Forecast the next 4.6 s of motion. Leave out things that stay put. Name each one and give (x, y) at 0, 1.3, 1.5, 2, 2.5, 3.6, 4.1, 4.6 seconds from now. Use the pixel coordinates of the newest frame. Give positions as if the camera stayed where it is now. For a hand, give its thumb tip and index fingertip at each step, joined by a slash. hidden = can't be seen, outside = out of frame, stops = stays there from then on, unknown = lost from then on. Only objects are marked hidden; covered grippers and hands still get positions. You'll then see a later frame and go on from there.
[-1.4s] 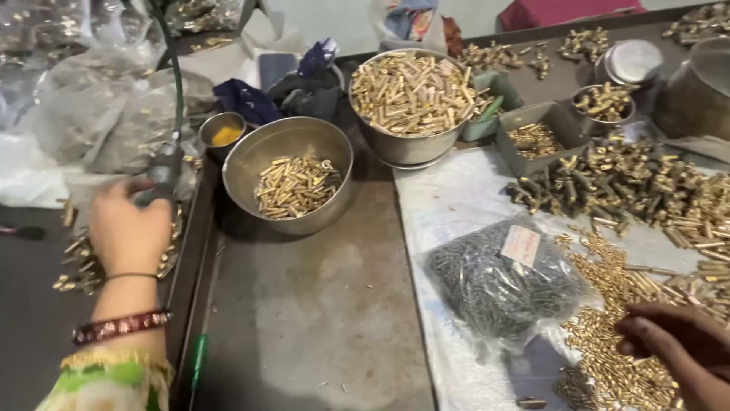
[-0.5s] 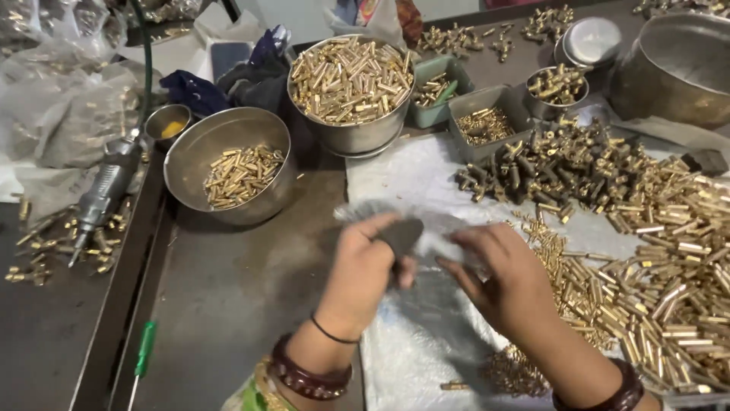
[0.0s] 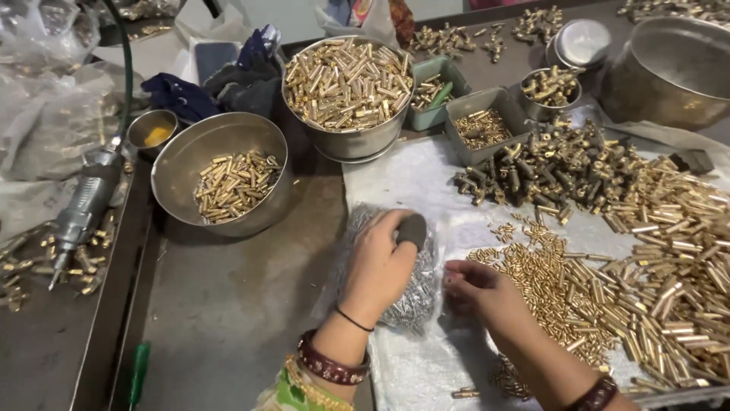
clear plastic bag of springs: (388, 272) (373, 261) (371, 260) (375, 266) (376, 268) (388, 263) (379, 264) (390, 259)
left hand: (407, 239)/(417, 215) (397, 267)/(411, 243) (392, 263)/(410, 242) (393, 257)/(411, 238) (399, 254)/(414, 231) (400, 259)/(417, 235) (400, 272)/(409, 242) (417, 330)/(428, 304)
right hand: (452, 276)/(448, 268) (402, 329)/(393, 309) (404, 332)/(397, 316) (455, 380)/(457, 363) (419, 355)/(406, 336) (484, 331)/(461, 309) (484, 353)/(485, 334) (461, 334)/(455, 320)

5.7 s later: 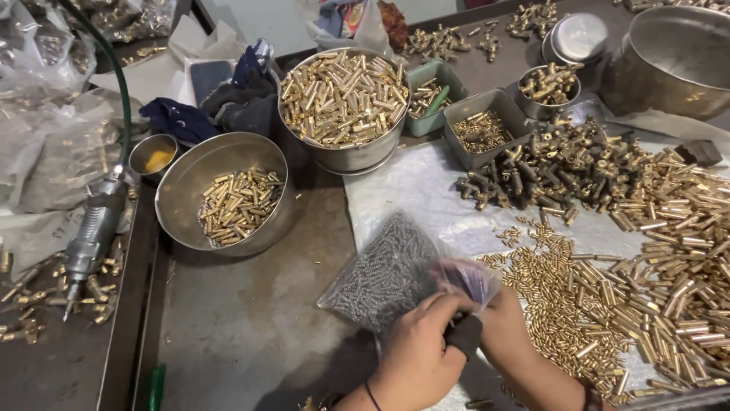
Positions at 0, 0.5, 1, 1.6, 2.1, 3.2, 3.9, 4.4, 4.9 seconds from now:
left hand: (466, 329)/(472, 308) (460, 328)/(463, 307) (460, 338)/(461, 317) (436, 337)/(443, 309) (454, 332)/(451, 315) (461, 330)/(460, 314) (461, 333)/(460, 315) (454, 339)/(462, 315) (421, 323)/(430, 296)
right hand: (452, 295)/(446, 264) (417, 339)/(401, 291) (435, 370)/(429, 301) (432, 331)/(409, 289) (425, 323)/(402, 293) (443, 382)/(424, 345) unknown

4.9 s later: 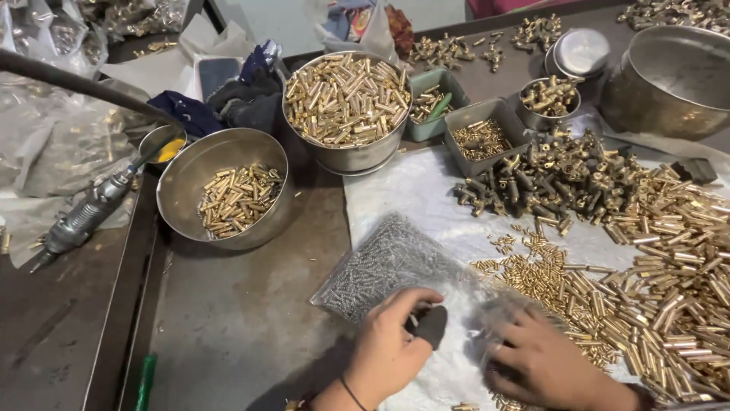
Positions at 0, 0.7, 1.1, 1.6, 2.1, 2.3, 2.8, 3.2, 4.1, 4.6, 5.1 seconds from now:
clear plastic bag of springs: (391, 274) (395, 274) (383, 278) (388, 278) (387, 280) (385, 279) (365, 289) (353, 262) (259, 170) (246, 171) (246, 171)
heap of small steel springs: (513, 314) (564, 314) (564, 314) (564, 314) (556, 298) (563, 312) (566, 311) (566, 311) (566, 311) (486, 276) (450, 259)
left hand: (425, 326)/(436, 300) (421, 361)/(432, 317) (434, 384)/(440, 297) (419, 379)/(432, 293) (417, 382)/(433, 298) (422, 384)/(436, 308) (416, 330)/(419, 275) (300, 257)/(306, 224) (248, 188)/(230, 144) (449, 277)/(438, 232) (428, 258)/(419, 226)
right hand: (489, 373)/(481, 344) (489, 361)/(462, 323) (432, 302)/(423, 261) (439, 344)/(440, 306) (544, 351)/(542, 313) (497, 344)/(495, 299) (448, 312)/(444, 294) (491, 322)/(482, 296) (622, 342)/(657, 307) (447, 313)/(468, 251) (425, 281)/(439, 229)

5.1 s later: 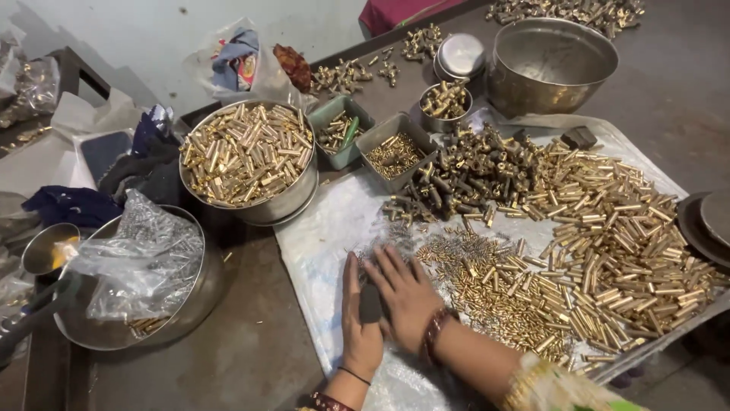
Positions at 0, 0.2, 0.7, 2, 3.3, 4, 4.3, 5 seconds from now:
heap of dark brass valve bodies: (470, 174) (470, 174) (470, 174) (455, 231) (441, 230) (432, 226) (433, 240) (433, 240)
brass valve body: hidden hidden hidden hidden hidden hidden (470, 257) (427, 355)
left hand: (367, 290)/(352, 258) (378, 291)/(357, 260) (373, 272)/(351, 233) (390, 219)/(388, 203) (384, 206)/(383, 202) (378, 232)/(391, 217) (427, 330)/(440, 316) (412, 346)/(428, 328)
right hand: (374, 310)/(373, 254) (404, 321)/(414, 260) (466, 255)/(474, 210) (487, 155)/(478, 146) (464, 225)/(464, 194) (496, 262)/(495, 246) (467, 268)/(475, 247) (487, 315)/(483, 296)

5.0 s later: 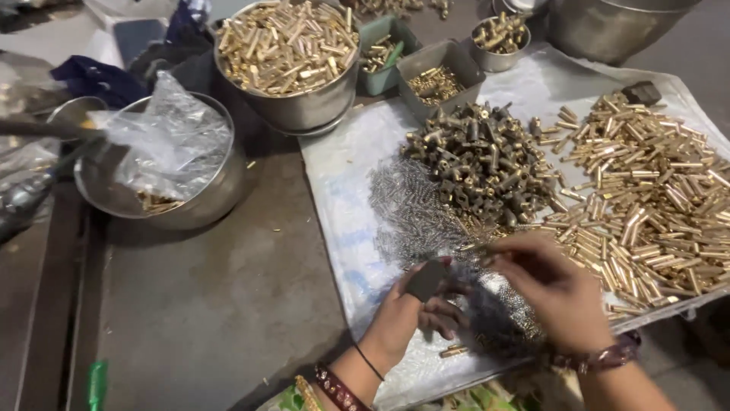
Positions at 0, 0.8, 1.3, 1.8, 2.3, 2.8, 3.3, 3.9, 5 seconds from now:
brass valve body: (445, 291) (446, 312) (435, 304) (443, 307) (444, 311) (433, 322) (419, 311) (413, 303) (423, 316)
left hand: (432, 280)/(450, 266) (446, 330)/(462, 303) (452, 313)/(459, 303) (438, 329)/(452, 302) (439, 337)/(445, 322) (437, 307)/(449, 317) (421, 286)/(434, 304) (410, 273)/(430, 305) (426, 287)/(432, 317)
right hand: (515, 259)/(514, 240) (464, 309)/(462, 295) (582, 197)/(589, 188) (483, 280)/(476, 265) (466, 302)/(460, 291) (485, 336)/(476, 314) (471, 358)/(456, 341) (457, 334)/(456, 315) (527, 220)/(538, 206)

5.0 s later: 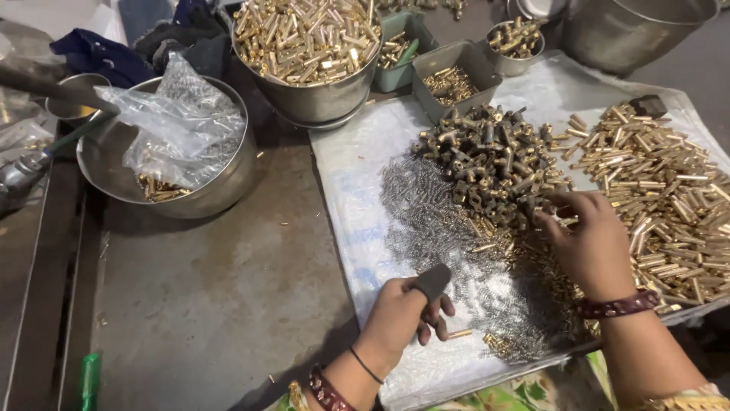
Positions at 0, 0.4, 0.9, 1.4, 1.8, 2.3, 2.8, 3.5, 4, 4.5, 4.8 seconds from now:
brass valve body: (431, 308) hidden hidden hidden hidden hidden hidden (409, 298) (405, 309) (415, 316) (418, 318)
brass valve body: (536, 210) (500, 235) (442, 285) (457, 290) (455, 287) (444, 291) (460, 306) (422, 271) (411, 275) (421, 285) (429, 292)
left hand: (436, 279)/(440, 309) (457, 290)/(467, 271) (449, 306)/(447, 265) (456, 311)/(464, 294) (450, 309)/(453, 287) (453, 311)/(466, 299) (458, 330)/(472, 305) (414, 258)/(432, 266) (398, 248)/(423, 274) (412, 256)/(433, 288) (419, 261)/(436, 291)
right hand: (537, 218)/(549, 205) (528, 233)/(525, 212) (506, 285)/(510, 269) (476, 291)/(469, 278) (505, 281)/(499, 267) (523, 253)/(524, 239) (500, 293)/(491, 281) (462, 277)/(452, 260) (438, 288)/(431, 274) (452, 276)/(450, 265) (445, 295)/(447, 279)

